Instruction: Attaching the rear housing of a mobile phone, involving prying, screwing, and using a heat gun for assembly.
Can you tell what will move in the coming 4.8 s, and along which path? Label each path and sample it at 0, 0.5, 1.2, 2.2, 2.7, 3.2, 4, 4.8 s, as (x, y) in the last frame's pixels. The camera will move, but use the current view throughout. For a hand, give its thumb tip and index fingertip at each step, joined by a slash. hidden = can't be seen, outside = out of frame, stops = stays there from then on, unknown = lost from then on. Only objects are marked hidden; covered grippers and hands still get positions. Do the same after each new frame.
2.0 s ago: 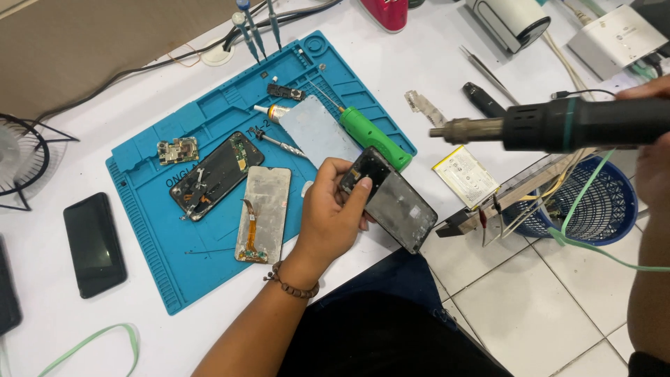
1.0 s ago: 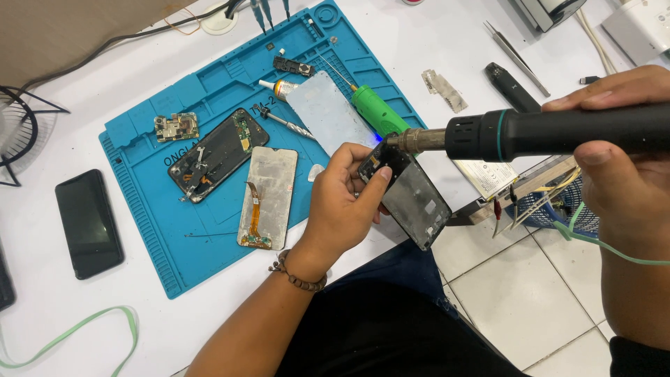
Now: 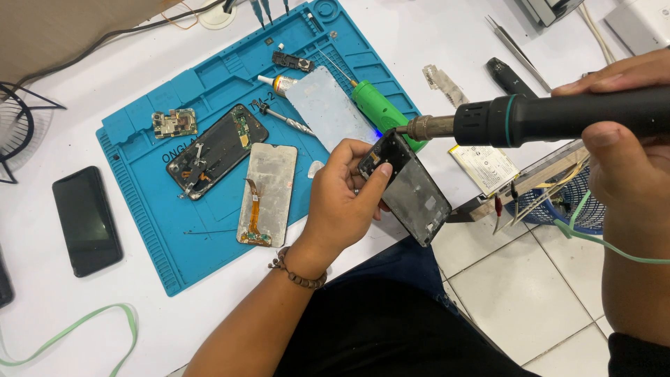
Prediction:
black and gray phone midframe: (406, 188) (406, 187) (404, 184) (402, 182) (401, 180) (399, 178) (397, 175) (393, 171)
black heat gun with teal ring: (534, 119) (536, 124) (543, 136) (551, 147) (552, 151) (552, 156) (555, 162) (558, 165)
left hand: (388, 167)/(378, 164) (386, 165)/(377, 164) (384, 164)/(376, 162) (382, 162)/(374, 158) (381, 160)/(372, 157) (379, 160)/(369, 154) (374, 157)/(364, 153) (370, 154)/(361, 149)
right hand: (590, 124)/(603, 85) (591, 124)/(601, 88) (600, 134)/(605, 98) (611, 139)/(612, 111) (611, 141)/(609, 113) (611, 146)/(609, 119) (615, 157)/(608, 127) (618, 159)/(610, 130)

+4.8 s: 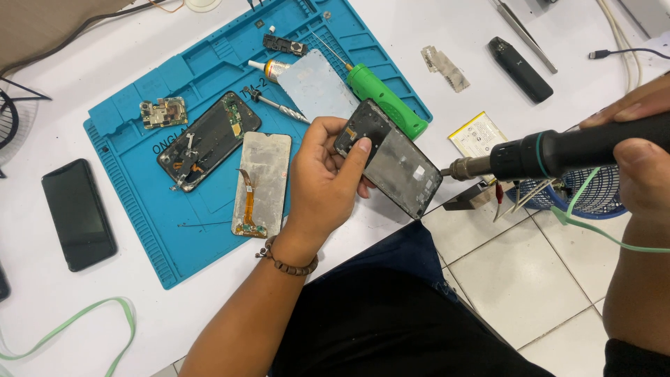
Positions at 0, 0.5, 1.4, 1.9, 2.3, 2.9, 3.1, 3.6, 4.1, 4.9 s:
black heat gun with teal ring: (562, 151) (561, 153) (552, 164) (547, 168) (541, 172) (531, 176) (529, 176) (526, 172) (524, 163) (531, 173)
right hand: (626, 143)/(617, 112) (624, 140)/(614, 114) (613, 142)/(602, 123) (612, 151)/(598, 127) (606, 158)/(592, 130) (589, 161)/(578, 141) (586, 166)/(575, 137) (588, 160)/(575, 131) (589, 148)/(575, 120) (595, 159)/(582, 130)

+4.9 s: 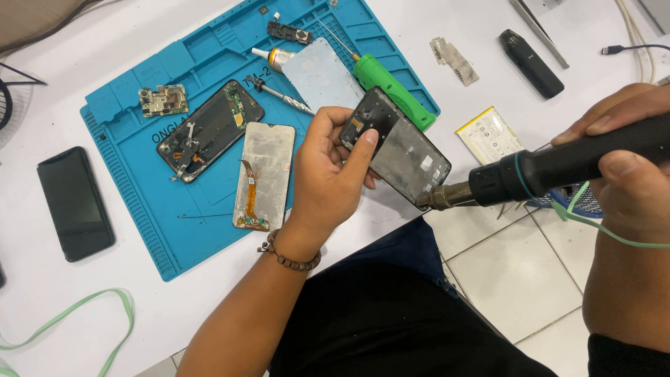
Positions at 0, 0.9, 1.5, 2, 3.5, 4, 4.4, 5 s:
black heat gun with teal ring: (542, 170) (563, 159) (577, 146) (582, 137) (564, 118) (558, 111) (556, 105) (548, 94)
right hand: (610, 157)/(597, 127) (630, 141)/(617, 118) (644, 133)/(634, 103) (650, 131)/(636, 102) (647, 124)/(635, 84) (645, 122)/(626, 78) (641, 117)/(625, 72) (634, 113)/(620, 61)

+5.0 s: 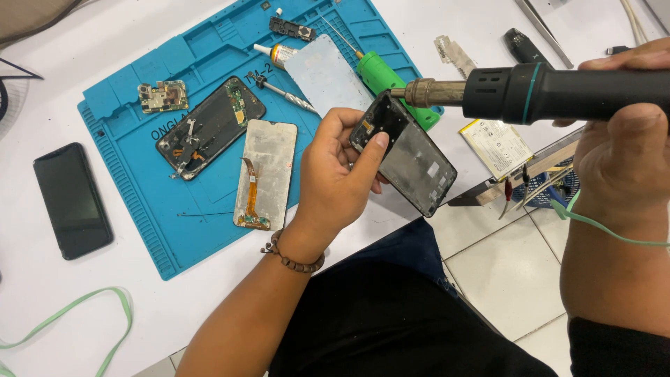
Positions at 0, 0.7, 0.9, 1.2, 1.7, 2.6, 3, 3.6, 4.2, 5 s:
black and gray phone midframe: (404, 154) (405, 157) (405, 157) (405, 155) (403, 154) (399, 151) (398, 149) (397, 147) (394, 140) (396, 130)
black heat gun with teal ring: (555, 94) (546, 98) (548, 97) (554, 92) (558, 95) (566, 111) (570, 119) (579, 134) (571, 139) (556, 144)
left hand: (382, 137)/(373, 131) (384, 139)/(375, 131) (383, 138)/(374, 131) (383, 138)/(374, 131) (382, 138)/(374, 130) (379, 135)/(370, 128) (376, 134)/(367, 126) (375, 133)/(365, 125) (372, 131)/(362, 122) (364, 131)/(357, 100)
right hand: (643, 114)/(627, 61) (634, 117)/(621, 64) (642, 115)/(621, 61) (640, 112)/(624, 55) (649, 107)/(620, 60) (653, 110)/(631, 77) (655, 113)/(635, 85) (658, 127)/(640, 99) (638, 125)/(630, 101) (622, 126)/(610, 108)

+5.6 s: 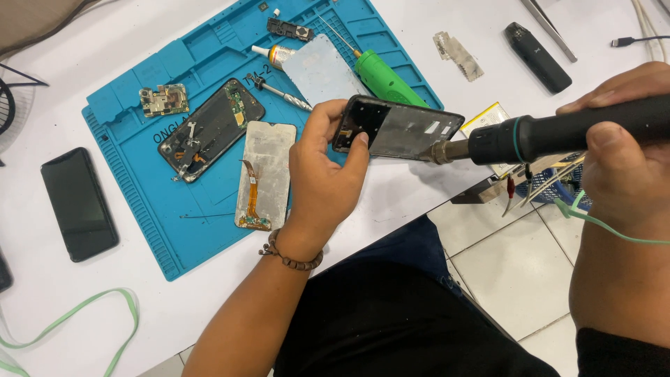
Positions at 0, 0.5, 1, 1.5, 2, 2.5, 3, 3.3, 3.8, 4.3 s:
black heat gun with teal ring: (542, 136) (523, 141) (495, 150) (488, 151) (491, 151) (516, 145) (540, 136) (552, 136) (573, 134) (549, 139)
left hand: (360, 136)/(358, 112) (361, 138)/(359, 122) (369, 139)/(363, 138) (368, 139)/(362, 137) (369, 139)/(363, 138) (368, 138)/(363, 136) (367, 137)/(362, 134) (367, 136)/(362, 132) (367, 127)/(361, 131) (362, 121)/(360, 132)
right hand: (597, 125)/(598, 100) (576, 129)/(583, 106) (535, 145)/(547, 117) (523, 146)/(536, 115) (527, 145)/(540, 116) (563, 137)/(576, 108) (594, 127)/(594, 101) (615, 123)/(609, 100) (635, 118)/(630, 94) (605, 127)/(603, 104)

